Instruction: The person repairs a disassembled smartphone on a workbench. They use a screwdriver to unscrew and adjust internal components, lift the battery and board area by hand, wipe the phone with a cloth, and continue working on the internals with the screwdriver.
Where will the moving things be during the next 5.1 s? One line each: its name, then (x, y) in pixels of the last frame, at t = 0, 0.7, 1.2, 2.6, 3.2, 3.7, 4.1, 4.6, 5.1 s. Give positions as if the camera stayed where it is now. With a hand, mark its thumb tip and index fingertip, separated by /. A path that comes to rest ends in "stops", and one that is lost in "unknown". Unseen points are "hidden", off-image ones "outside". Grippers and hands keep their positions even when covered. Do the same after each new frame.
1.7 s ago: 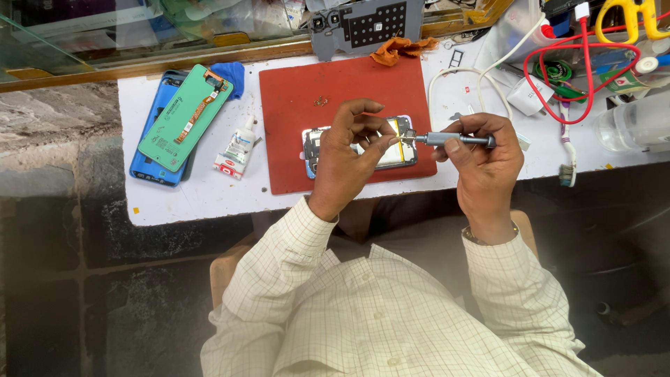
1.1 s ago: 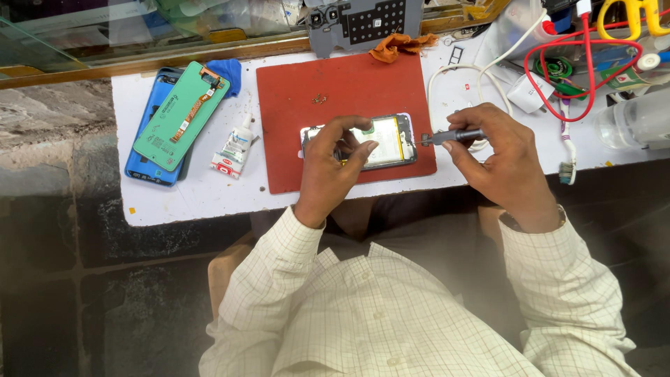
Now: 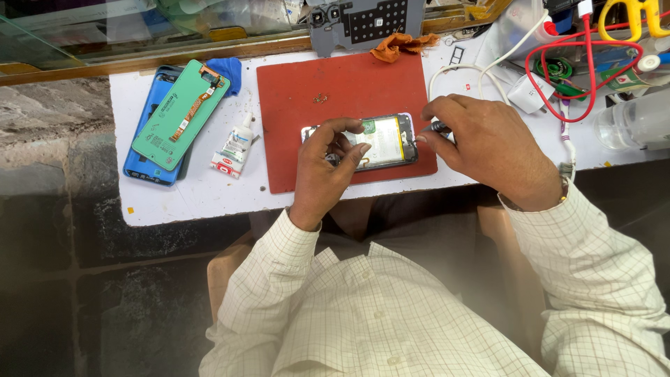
grey precision screwdriver: (438, 127) (429, 124) (429, 123) (464, 132) (482, 141) (462, 126) (455, 128) stops
left hand: (366, 147)/(358, 127) (425, 144)/(400, 71) (383, 108)/(354, 56) (311, 102)/(304, 93) (310, 89)/(302, 90) (362, 106)/(355, 100) (396, 125)/(386, 108) (396, 127)/(385, 109) (396, 131)/(387, 113)
right hand: (427, 139)/(432, 119) (401, 137)/(417, 88) (407, 136)/(413, 99) (451, 130)/(463, 111) (475, 137)/(490, 125) (460, 127)/(476, 114) (454, 130)/(470, 112) (454, 132)/(471, 113) (449, 140)/(473, 121)

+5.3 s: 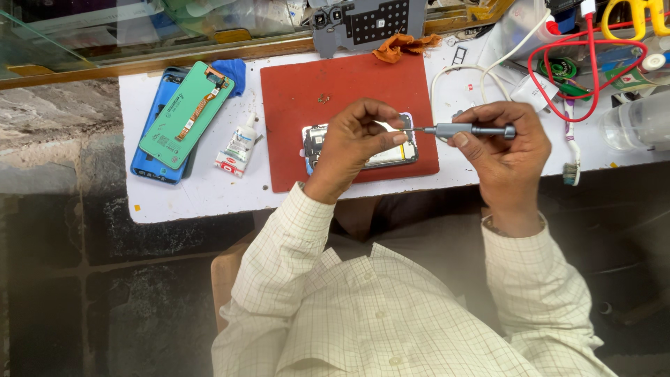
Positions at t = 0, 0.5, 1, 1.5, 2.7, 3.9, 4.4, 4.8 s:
grey precision screwdriver: (463, 130) (451, 122) (442, 120) (427, 113) (474, 94) hidden hidden hidden
opened smartphone with exposed battery: (366, 148) (366, 148) (366, 148) (366, 148) (362, 144) (369, 94) (369, 87) (374, 82)
left hand: (398, 135)/(391, 116) (360, 143)/(353, 136) (359, 143)/(352, 137) (407, 139)/(385, 87) (337, 185)/(318, 122) (351, 73)/(317, 61) (354, 54)/(318, 59) (365, 47)/(328, 66)
right hand: (457, 134)/(483, 116) (440, 129)/(446, 107) (434, 128)/(438, 106) (401, 127)/(416, 79) (463, 101)/(467, 88) (376, 73)/(367, 85) (368, 58)/(376, 83) (380, 46)/(374, 69)

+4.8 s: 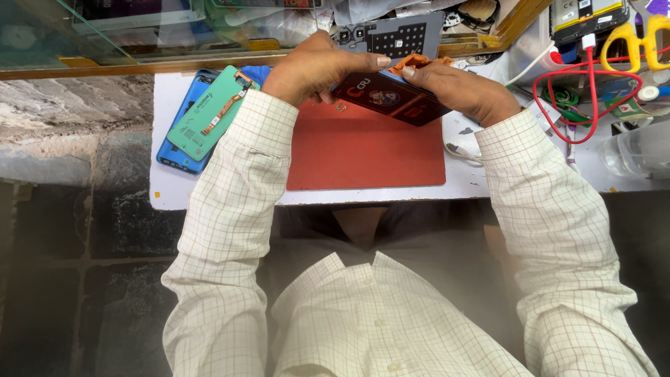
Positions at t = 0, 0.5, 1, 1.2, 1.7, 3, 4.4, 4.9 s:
grey precision screwdriver: hidden hidden hidden (483, 118) (483, 118) (502, 108) hidden (494, 123)
opened smartphone with exposed battery: (387, 96) (389, 96) (388, 108) (385, 132) (378, 150) stops
white charging cable: (510, 83) (510, 83) (510, 83) (510, 83) (510, 83) (510, 83) hidden (458, 37)
left hand: (382, 64)/(346, 79) (385, 60)/(344, 65) (371, 91)/(335, 70) (365, 153)/(337, 95) (354, 185)/(337, 126) (351, 110)/(343, 108) (458, 127)/(468, 105) (395, 140)/(388, 122)
right hand: (395, 64)/(388, 85) (399, 69)/(384, 81) (402, 106)/(383, 100) (404, 158)/(390, 110) (393, 182)/(393, 123) (496, 118)/(505, 108) unknown

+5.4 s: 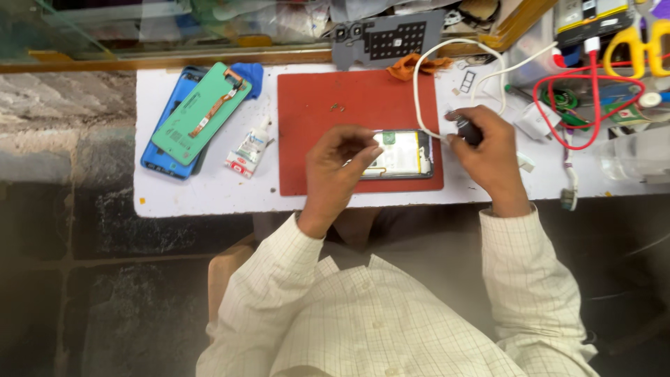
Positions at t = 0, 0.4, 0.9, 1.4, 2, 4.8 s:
grey precision screwdriver: (466, 128) (489, 118) hidden hidden (448, 120) hidden
white charging cable: (466, 44) (469, 43) (509, 71) (549, 100) (492, 53) (579, 82)
left hand: (377, 151)/(370, 136) (339, 158)/(331, 144) (336, 159)/(328, 144) (337, 154)/(330, 143) (302, 114)/(299, 107) (326, 167)/(322, 155)
right hand: (447, 139)/(449, 117) (470, 115)/(476, 103) unknown

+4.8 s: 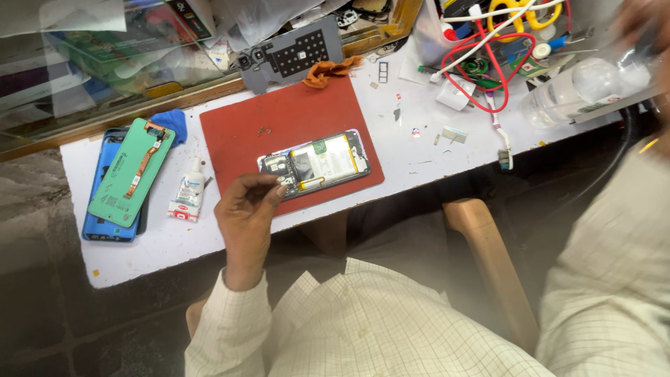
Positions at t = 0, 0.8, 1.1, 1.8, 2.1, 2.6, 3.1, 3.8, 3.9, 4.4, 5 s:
grey precision screwdriver: hidden (369, 168) (367, 166) (405, 132) (423, 141) (409, 163) (405, 163) (335, 183) (332, 184) (327, 183) hidden
left hand: (282, 189)/(274, 179) (316, 177)/(306, 167) (317, 177)/(308, 167) (299, 194)/(278, 163) (299, 207)/(273, 159) (299, 205)/(270, 158) (300, 206)/(270, 158) (306, 208)/(278, 155) (306, 207)/(278, 155) (308, 206)/(280, 154) (310, 205)/(275, 149)
right hand: (568, 52)/(587, 9) (362, 180)/(361, 162) (363, 179)/(359, 161) (404, 135)/(416, 118) (422, 147)/(435, 130) (407, 167)/(413, 151) (402, 168)/(408, 154) (338, 192)/(334, 175) (334, 193)/(329, 176) (327, 192)/(327, 175) (292, 204)/(284, 171)

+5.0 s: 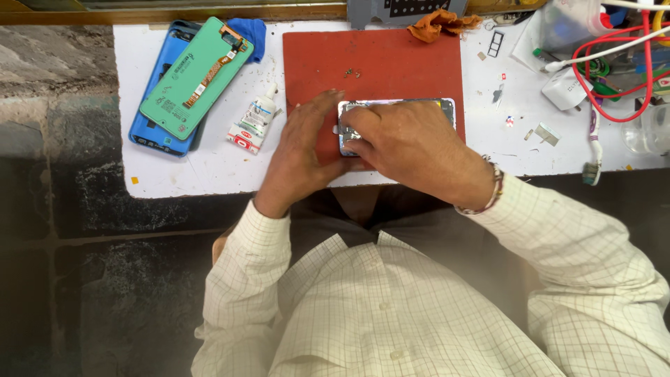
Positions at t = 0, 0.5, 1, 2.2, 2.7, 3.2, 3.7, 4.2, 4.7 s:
grey precision screwdriver: hidden hidden hidden (467, 116) (428, 106) (420, 107) (415, 109) (413, 106) (401, 94)
left hand: (355, 165)/(341, 95) (337, 135)/(303, 66) (320, 96)/(317, 84) (336, 82)/(325, 83) (363, 108)/(347, 100) (348, 97)/(333, 95) (346, 104)/(330, 102) (349, 112)/(330, 109) (322, 104)/(319, 100)
right hand: (348, 159)/(348, 121) (344, 165)/(348, 108) (358, 156)/(346, 123) (462, 116)/(486, 104) (428, 112)/(450, 94) (413, 117)/(436, 104) (407, 117)/(428, 105) (406, 114)/(427, 92) (395, 103)/(407, 74)

